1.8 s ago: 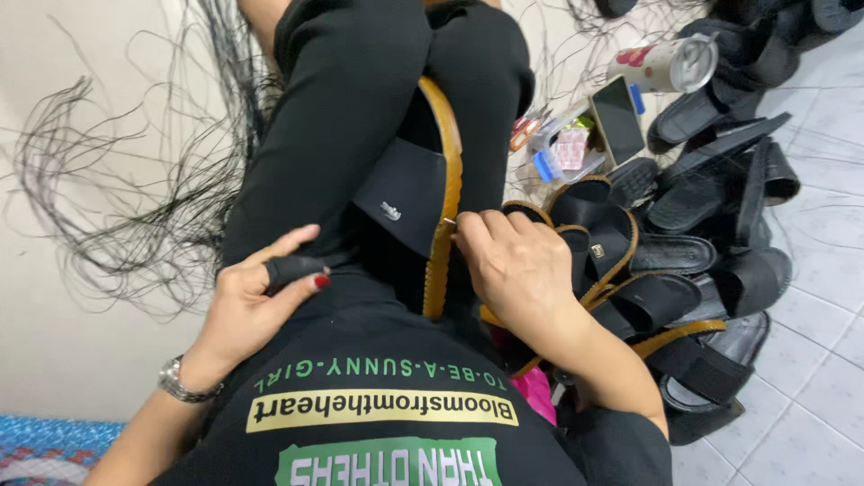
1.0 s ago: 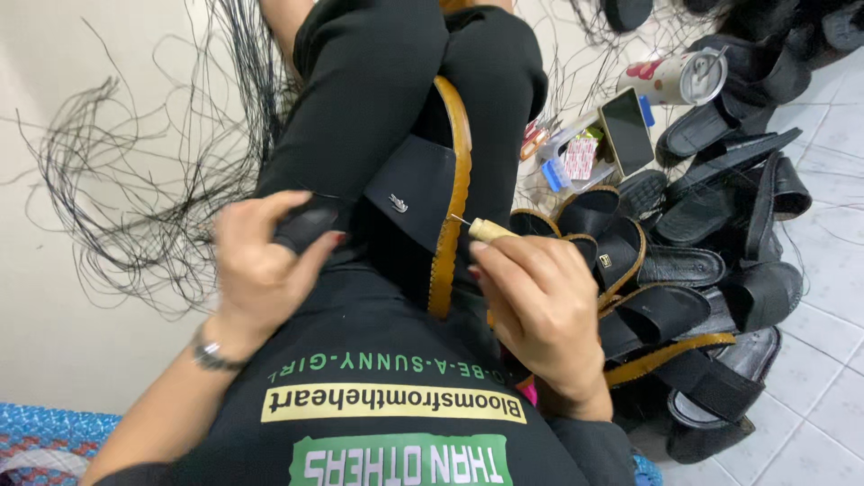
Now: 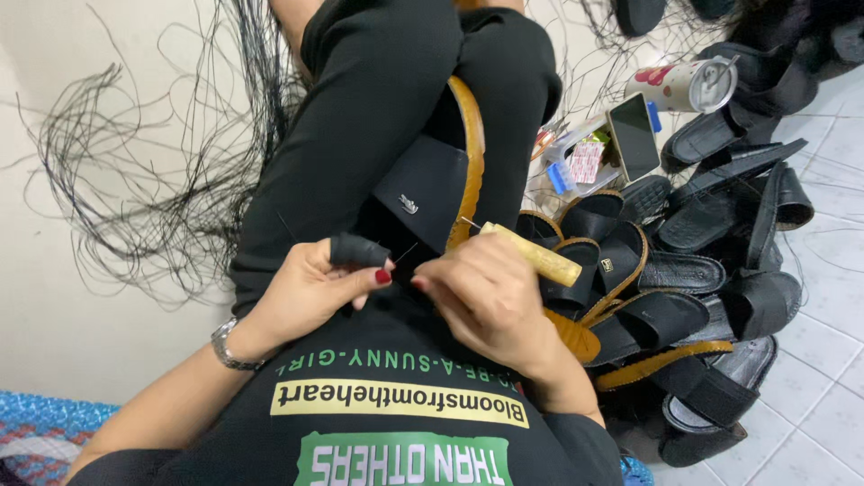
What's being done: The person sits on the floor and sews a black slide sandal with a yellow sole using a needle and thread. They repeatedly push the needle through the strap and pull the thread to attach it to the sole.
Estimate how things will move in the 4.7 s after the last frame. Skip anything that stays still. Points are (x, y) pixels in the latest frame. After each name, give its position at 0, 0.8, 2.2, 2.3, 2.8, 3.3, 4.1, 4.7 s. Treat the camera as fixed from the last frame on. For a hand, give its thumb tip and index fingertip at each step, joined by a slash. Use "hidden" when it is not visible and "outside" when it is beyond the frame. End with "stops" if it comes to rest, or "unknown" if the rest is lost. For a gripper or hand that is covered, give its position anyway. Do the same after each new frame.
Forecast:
wooden-handled sewing awl: (521, 250) (541, 276) (846, 307) (618, 243) (524, 242) (514, 236) (500, 231) (529, 233)
strand of black sewing thread: (404, 255) (475, 236) (496, 222) (493, 216) (471, 217) (305, 188) (371, 220) (455, 263)
left hand: (388, 274)/(392, 258) (327, 222)/(316, 201) (188, 219)/(160, 228) (347, 251)/(339, 227) (367, 255)/(327, 253) (225, 189)/(187, 169) (442, 263)/(449, 152) (441, 334)/(455, 251)
right hand: (421, 280)/(413, 274) (537, 287)/(523, 275) (826, 297)/(820, 312) (595, 221)/(603, 194) (484, 216)/(481, 228) (504, 240)/(485, 206) (476, 234)/(462, 207) (419, 303)/(420, 301)

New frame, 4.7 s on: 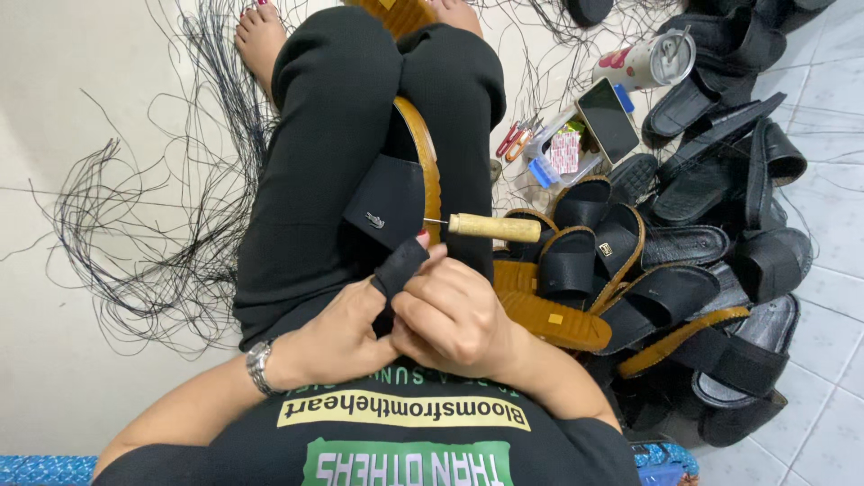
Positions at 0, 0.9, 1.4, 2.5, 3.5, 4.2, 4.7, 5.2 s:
wooden-handled sewing awl: (486, 227) (486, 227) (468, 225) (518, 252) (547, 241) (512, 239) (469, 216) (480, 227)
strand of black sewing thread: (419, 263) (406, 330) (337, 234) (448, 218) (468, 232) (449, 231) (426, 234) (463, 192)
left hand: (421, 334)/(418, 252) (404, 406)/(434, 409) (321, 248)/(298, 257) (324, 245)/(318, 227) (263, 242)/(249, 228) (331, 283)/(351, 239) (341, 320)/(295, 339) (377, 269)/(337, 148)
right hand: (387, 305)/(389, 303) (411, 345)/(411, 333) (462, 233)/(440, 204) (526, 260)/(513, 244) (567, 214)/(563, 209) (467, 238)/(467, 246) (434, 218)/(438, 223) (484, 241)/(449, 216)

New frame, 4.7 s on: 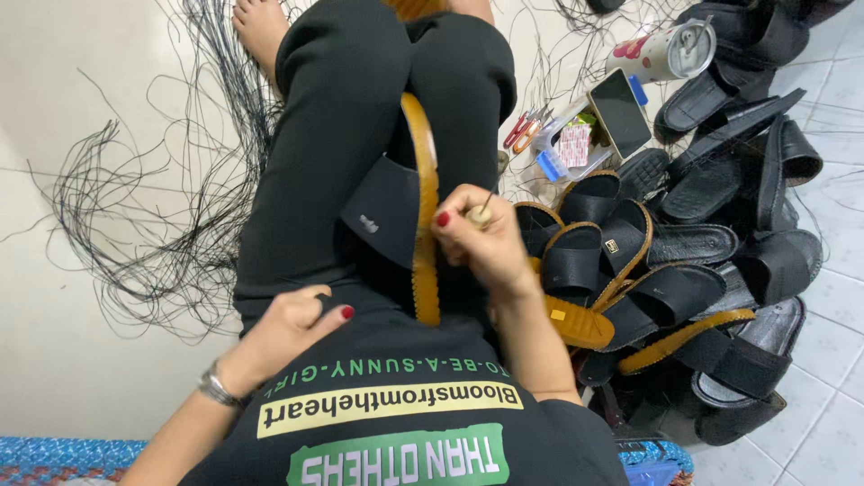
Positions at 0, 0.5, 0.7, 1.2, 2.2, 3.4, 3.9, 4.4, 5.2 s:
black slide sandal with yellow sole: (402, 209) (402, 209) (413, 198) (420, 199) (410, 202) stops
wooden-handled sewing awl: (479, 215) (490, 226) (493, 223) (483, 223) (504, 240) (539, 245) (520, 241) (847, 235) (514, 204)
strand of black sewing thread: (433, 229) (474, 189) (474, 189) (474, 189) (382, 279) (459, 235) (463, 207) (474, 220) (452, 210)
left hand: (344, 314)/(297, 332) (382, 265)/(344, 140) (415, 277)/(393, 152) (436, 271)/(419, 162) (376, 281)/(379, 267) (311, 239)/(300, 211) (315, 236)/(310, 217) (203, 242)/(179, 216) (354, 287)/(326, 297)
right hand: (442, 215)/(446, 220) (493, 241)/(458, 213) (495, 240)/(460, 212) (492, 254)/(452, 207) (396, 271)/(386, 265) (488, 265)/(488, 264) (495, 232)/(488, 216) (774, 199)/(794, 161) (468, 189)/(468, 199)

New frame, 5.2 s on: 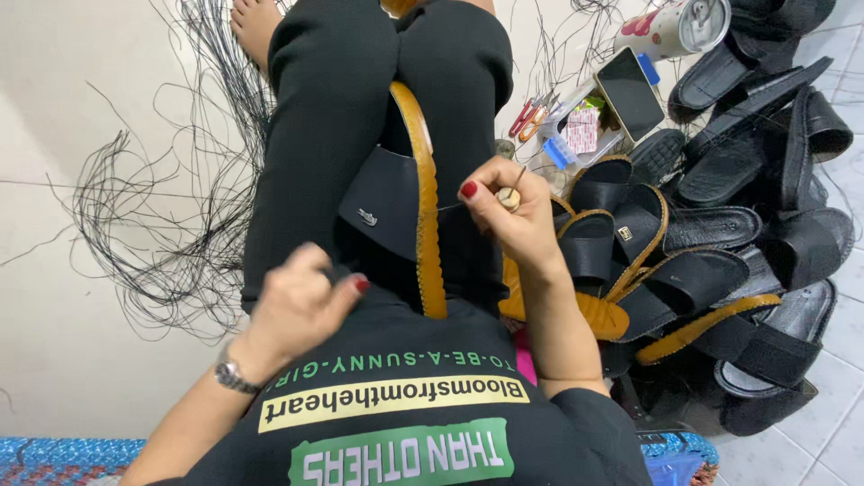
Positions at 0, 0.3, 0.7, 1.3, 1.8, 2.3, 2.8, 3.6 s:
wooden-handled sewing awl: (509, 197) (518, 154) (484, 210) (479, 207) (469, 219) (451, 184) (554, 232) (559, 278)
strand of black sewing thread: (450, 207) (459, 191) hidden hidden hidden (388, 237) (458, 218) (473, 244)
left hand: (355, 287)/(330, 297) (307, 279)/(286, 308) (347, 250)/(286, 132) (436, 267)/(414, 151) (330, 251)/(303, 237) (387, 249)/(383, 229) (334, 248)/(327, 229) (294, 240)/(287, 223)
right hand: (463, 184)/(464, 194) (489, 166)/(501, 139) (487, 219)/(438, 197) (489, 224)/(442, 194) (477, 221)/(462, 219) (445, 201)/(446, 196) (575, 265)/(544, 224) (513, 279)/(516, 279)

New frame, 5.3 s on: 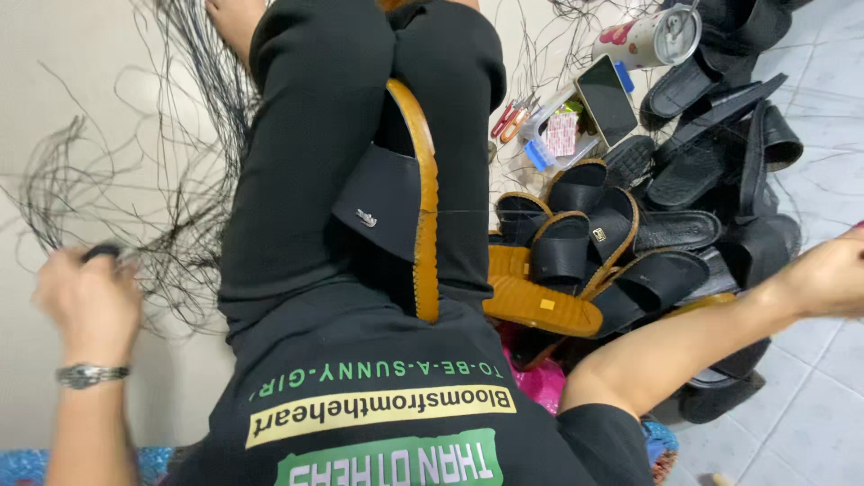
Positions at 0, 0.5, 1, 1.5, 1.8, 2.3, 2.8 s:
wooden-handled sewing awl: (853, 250) (518, 228) (465, 205) (485, 212) (487, 208) (475, 211) (466, 214)
strand of black sewing thread: (466, 212) (447, 215) (419, 213) hidden hidden hidden hidden
left hand: (134, 259)/(109, 259) (317, 268)/(342, 232) (337, 297)/(296, 320) (266, 201)/(148, 110) (397, 268)/(375, 135) (425, 265)/(398, 161) (406, 260)/(366, 143)
right hand: outside/(861, 258) (464, 232)/(466, 233) (422, 196)/(424, 208) (484, 225)/(445, 197) (485, 226)/(444, 195) (481, 242)/(442, 193) (459, 223)/(428, 186)

